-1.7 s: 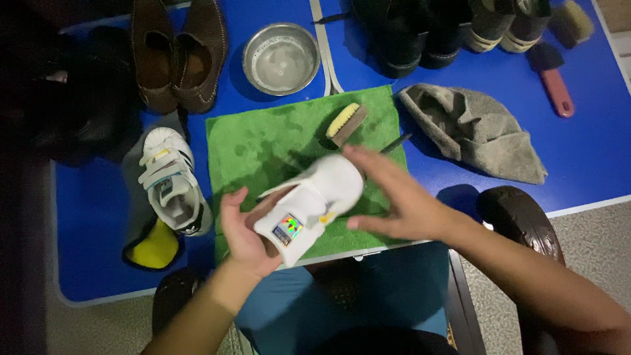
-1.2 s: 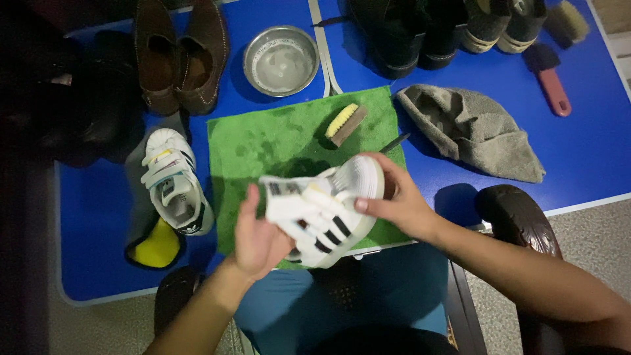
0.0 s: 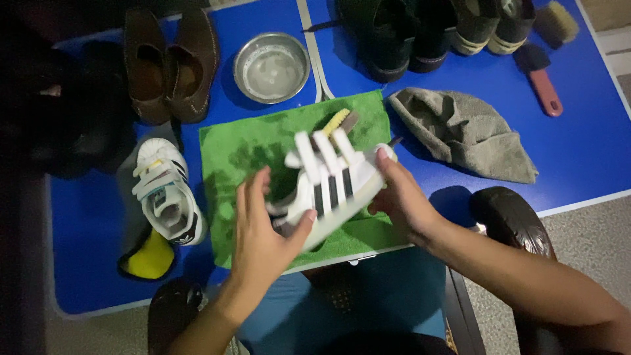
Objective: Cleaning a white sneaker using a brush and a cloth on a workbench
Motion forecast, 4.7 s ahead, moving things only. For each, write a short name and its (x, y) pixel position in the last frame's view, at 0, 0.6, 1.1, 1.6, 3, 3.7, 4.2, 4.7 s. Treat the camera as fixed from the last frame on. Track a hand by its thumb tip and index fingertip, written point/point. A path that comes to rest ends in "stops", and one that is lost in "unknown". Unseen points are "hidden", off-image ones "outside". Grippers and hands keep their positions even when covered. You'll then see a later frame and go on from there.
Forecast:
white sneaker with black stripes: (330, 192) (275, 182) (271, 195) (274, 195) (278, 192) (277, 193) (285, 198) (263, 194)
small wooden brush with yellow bristles: (339, 123) (339, 123) (339, 123) (302, 79) (366, 127) (361, 129) stops
large wooden brush with pale bristles: (555, 25) (555, 25) (555, 25) (555, 25) (555, 25) (555, 25) outside (516, 93)
left hand: (311, 213)/(266, 170) (286, 197)/(272, 205) (289, 200)/(282, 180) (285, 184)/(286, 173) (259, 164)/(269, 164) (257, 168)/(263, 168) (269, 176)/(276, 175) (237, 206)/(252, 205)
right hand: (380, 153)/(364, 164) (374, 154)/(375, 131) (324, 173)/(345, 114) (291, 101)/(300, 56) (368, 161)/(377, 127) (547, 39)/(586, 23) outside (518, 105)/(516, 84)

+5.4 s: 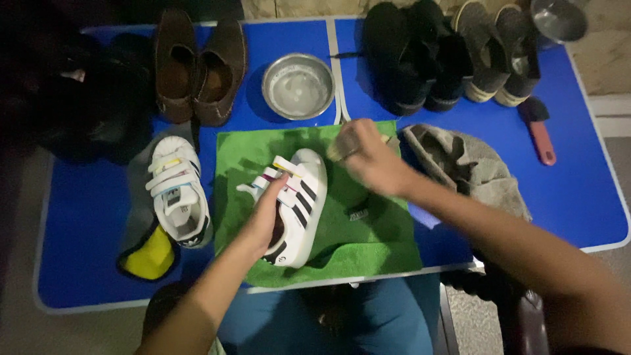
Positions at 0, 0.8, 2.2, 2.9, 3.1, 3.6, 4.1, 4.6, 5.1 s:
white sneaker with black stripes: (293, 207) (295, 209) (295, 212) (296, 213) (297, 212) (302, 210) (307, 201) (303, 207) (308, 206)
large wooden brush with pale bristles: (342, 146) (338, 146) (307, 25) (319, 69) (329, 121) (326, 205) (319, 234) (329, 199) (334, 194)
left hand: (289, 178)/(298, 184) (291, 176)/(301, 183) (293, 182)/(298, 190) (291, 183)/(298, 189) (306, 203)/(305, 193) (312, 185)/(311, 180) (300, 187)/(312, 184) (297, 184)/(306, 181) (304, 185)/(313, 184)
right hand: (352, 162)/(340, 140) (329, 171)/(338, 130) (308, 20)/outside (304, 109)/(320, 59) (329, 162)/(323, 119) (333, 242)/(323, 204) (328, 268)/(312, 234) (331, 234)/(344, 211) (335, 225)/(353, 199)

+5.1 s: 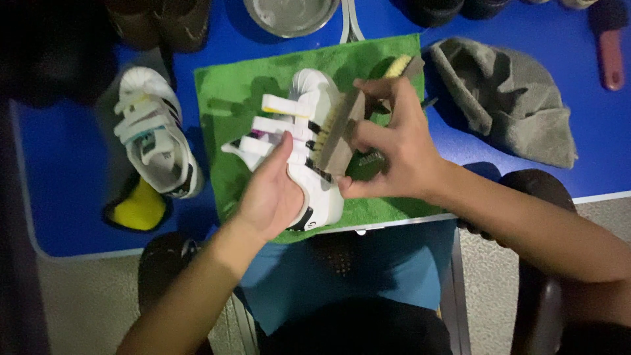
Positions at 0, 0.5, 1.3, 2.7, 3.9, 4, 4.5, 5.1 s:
white sneaker with black stripes: (304, 150) (300, 147) (300, 137) (301, 136) (306, 150) (312, 154) (313, 163) (316, 165)
large wooden brush with pale bristles: (339, 134) (333, 147) (317, 196) (313, 200) (329, 147) (341, 101) (339, 129) (342, 125)
left hand: (296, 124)/(313, 119) (288, 124)/(312, 117) (278, 109)/(304, 108) (280, 110)/(302, 106) (295, 119)/(319, 120) (300, 124)/(324, 122) (299, 140)/(327, 133) (310, 145)/(339, 137)
right hand: (336, 178)/(362, 145) (338, 190)/(349, 155) (321, 235)/(330, 208) (325, 239)/(329, 207) (343, 191)/(341, 158) (343, 151)/(351, 100) (334, 176)/(348, 116) (339, 173)/(346, 114)

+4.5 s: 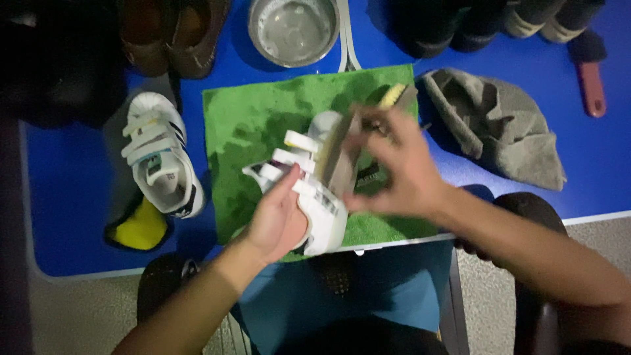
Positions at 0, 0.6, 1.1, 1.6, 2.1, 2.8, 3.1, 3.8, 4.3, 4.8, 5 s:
white sneaker with black stripes: (314, 185) (316, 187) (315, 184) (315, 175) (312, 179) (314, 179) (315, 180) (311, 176) (310, 179) (308, 178) (316, 167)
large wooden brush with pale bristles: (339, 155) (342, 151) (341, 155) (330, 195) (334, 170) (336, 182) (339, 196) (336, 185) (335, 185) (324, 179) (315, 229)
left hand: (300, 163)/(327, 156) (310, 168)/(338, 160) (306, 164)/(332, 156) (272, 159)/(331, 159) (266, 159)/(333, 153) (286, 157)/(333, 154) (270, 155)/(324, 150) (274, 150)/(314, 149) (274, 152)/(303, 145) (269, 153)/(320, 151) (270, 156)/(319, 154)
right hand: (334, 199)/(348, 143) (338, 195)/(346, 141) (335, 200)/(357, 149) (338, 244)/(342, 194) (336, 213)/(349, 168) (349, 215)/(360, 173) (353, 234)/(356, 192) (349, 223)/(354, 189) (347, 224)/(353, 188) (331, 218)/(347, 184) (329, 267)/(326, 232)

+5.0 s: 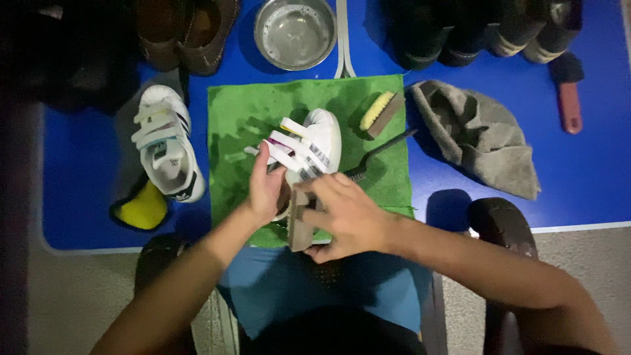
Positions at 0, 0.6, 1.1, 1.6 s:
large wooden brush with pale bristles: (301, 217) (299, 235) (313, 189) (303, 232)
right hand: (311, 252)/(309, 220) (312, 266)/(309, 240) (316, 227)/(329, 197) (318, 261)/(309, 234)

